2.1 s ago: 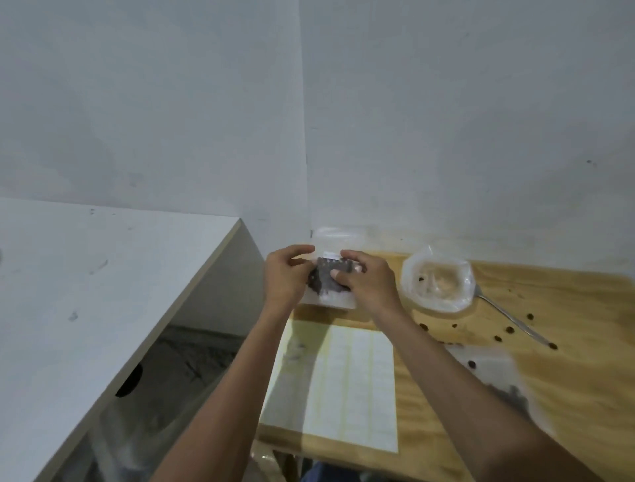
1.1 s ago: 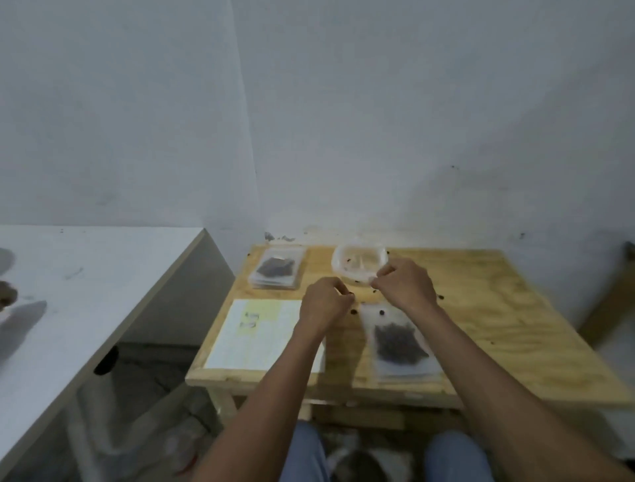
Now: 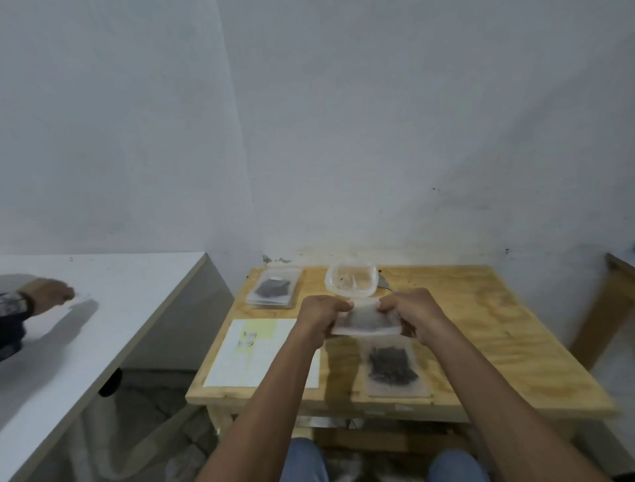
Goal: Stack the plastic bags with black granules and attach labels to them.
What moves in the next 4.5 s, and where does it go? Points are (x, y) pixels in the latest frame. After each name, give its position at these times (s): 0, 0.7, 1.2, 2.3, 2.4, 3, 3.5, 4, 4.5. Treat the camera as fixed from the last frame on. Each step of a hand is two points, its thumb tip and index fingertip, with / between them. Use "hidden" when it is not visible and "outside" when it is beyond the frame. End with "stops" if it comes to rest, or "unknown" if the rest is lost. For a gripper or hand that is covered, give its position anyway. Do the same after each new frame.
clear bag of black granules: (366, 318) (282, 278) (294, 281) (311, 286) (304, 289) (272, 288) (279, 283) (266, 286) (266, 286)
clear bag of black granules: (393, 366) (393, 366) (393, 366) (393, 366) (393, 366) (393, 366) (393, 366) (393, 360) (385, 337)
small white label: (248, 336) (251, 310) (254, 289) (305, 265) (296, 267) (271, 274) (272, 277) stops
left hand: (352, 306)/(348, 308) (250, 332)/(245, 320) (249, 289)/(237, 279) (302, 267)/(302, 257) (293, 269)/(290, 257) (264, 275)/(262, 273) (271, 261)/(270, 264) (368, 338)/(355, 328) (377, 333)/(378, 318)
right hand: (379, 309)/(383, 309) (291, 258)/(279, 242) (304, 264)/(294, 250) (311, 262)/(310, 254) (303, 268)/(301, 257) (274, 276)/(280, 271) (283, 263)/(290, 261) (395, 342)/(402, 347) (395, 337)/(396, 322)

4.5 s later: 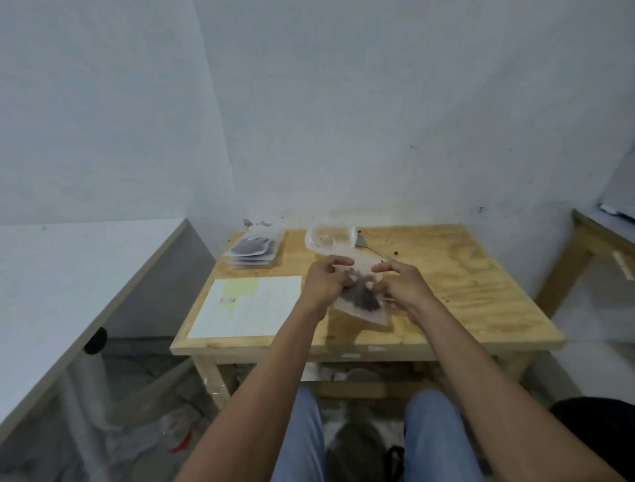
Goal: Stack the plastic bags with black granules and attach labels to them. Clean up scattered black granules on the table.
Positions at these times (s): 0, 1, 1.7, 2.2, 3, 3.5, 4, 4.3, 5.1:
clear bag of black granules: (361, 289) (254, 240) (268, 239) (281, 233) (255, 239) (257, 244) (251, 238) stops
small white label: (228, 300) hidden (259, 223) (274, 220) (254, 227) (254, 230) stops
left hand: (352, 283)/(354, 269) (221, 296)/(211, 280) (252, 223)/(233, 210) (269, 217)/(258, 203) (248, 223)/(241, 219) (250, 234)/(247, 234) (282, 245)/(286, 233) (317, 290)/(304, 273) (317, 288)/(298, 267)
right hand: (369, 286)/(371, 273) (264, 233)/(260, 216) (277, 232)/(269, 212) (279, 217)/(284, 206) (260, 232)/(263, 219) (260, 235)/(262, 233) (297, 222)/(292, 225) (329, 283)/(324, 277) (326, 274)/(325, 278)

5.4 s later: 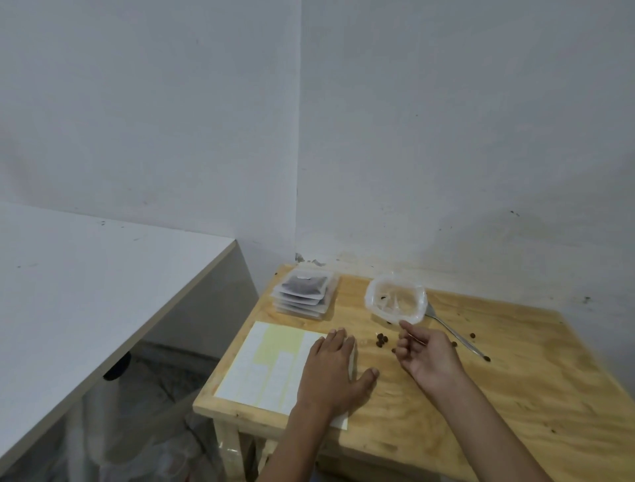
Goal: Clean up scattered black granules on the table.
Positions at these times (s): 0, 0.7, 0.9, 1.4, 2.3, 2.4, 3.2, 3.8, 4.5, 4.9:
right hand: (407, 335)/(397, 328) (396, 325)/(393, 335) (404, 330)/(398, 327) (376, 330)/(375, 332) (404, 307)/(406, 322) (391, 312)/(398, 335) (403, 323)/(399, 322) (376, 336)/(378, 339) (413, 317)/(415, 325) (401, 308)/(395, 328)

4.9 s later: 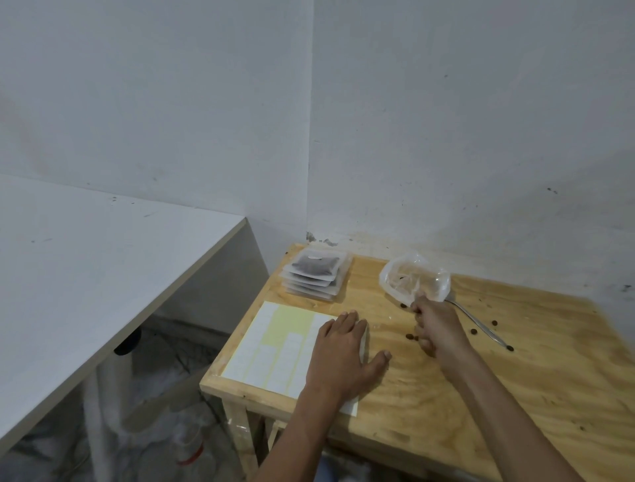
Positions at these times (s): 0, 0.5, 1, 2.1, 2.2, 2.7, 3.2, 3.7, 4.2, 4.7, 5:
handful of loose black granules: (430, 317) (431, 307) (431, 298) hidden hidden (458, 325) (463, 327) (469, 328) (474, 330) hidden hidden
left hand: (388, 350)/(366, 319) (387, 349)/(365, 317) (388, 349)/(367, 317) (434, 372)/(391, 306) (434, 371)/(392, 306) (436, 375)/(392, 307) stops
right hand: (418, 293)/(410, 313) (404, 304)/(404, 294) (430, 293)/(422, 297) (403, 331)/(400, 323) (397, 332)/(397, 326) (452, 316)/(450, 317) (433, 324)/(430, 335) (419, 333)/(425, 332) (468, 314)/(475, 320) (462, 312)/(454, 334) (427, 326)/(431, 341)

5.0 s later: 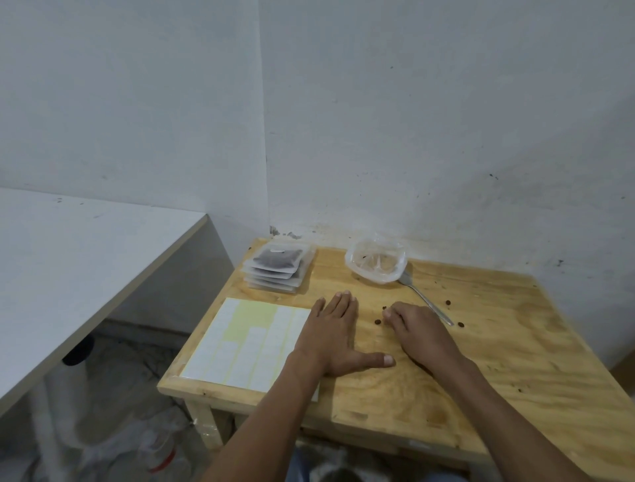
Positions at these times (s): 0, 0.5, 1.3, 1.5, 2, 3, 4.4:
right hand: (385, 310)/(389, 323) (378, 312)/(382, 315) (387, 297)/(402, 316) (381, 308)/(381, 303) (409, 291)/(400, 297) (420, 311)/(418, 315) (433, 304)/(437, 312)

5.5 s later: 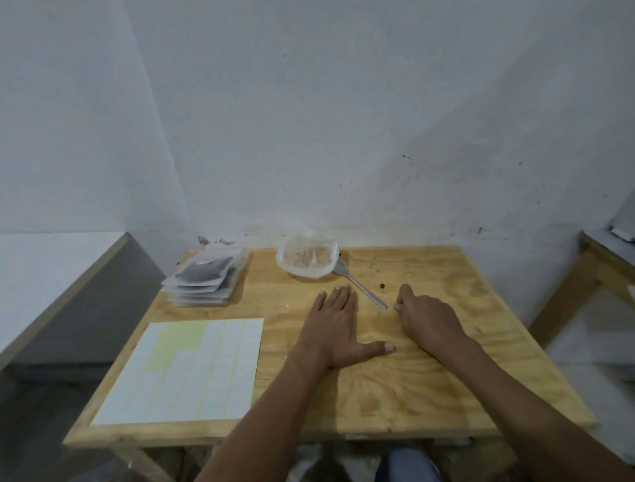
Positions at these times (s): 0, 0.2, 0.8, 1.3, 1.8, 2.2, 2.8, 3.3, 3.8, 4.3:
handful of loose black granules: hidden hidden hidden hidden (397, 268) (394, 267) (390, 264) (386, 263) (409, 289) hidden
clear plastic container: (308, 255) (308, 255) (308, 255) (308, 255) (308, 255) (308, 255) (308, 255) (308, 255) (308, 255) (358, 240)
left hand: (390, 344)/(351, 286) (391, 344)/(351, 286) (390, 343)/(352, 285) (390, 343)/(353, 285) (391, 342)/(352, 284) (391, 341)/(354, 283) (390, 341)/(352, 283) (387, 332)/(353, 286) (305, 258)/(297, 252) (336, 253)/(333, 241)
right hand: (397, 300)/(402, 303) (400, 295)/(404, 298) (414, 253)/(413, 276) (384, 282)/(386, 285) (394, 260)/(387, 256) (357, 244)/(361, 258) (347, 255)/(346, 253) (383, 256)/(378, 252) (403, 268)/(404, 275) (443, 287)/(456, 306)

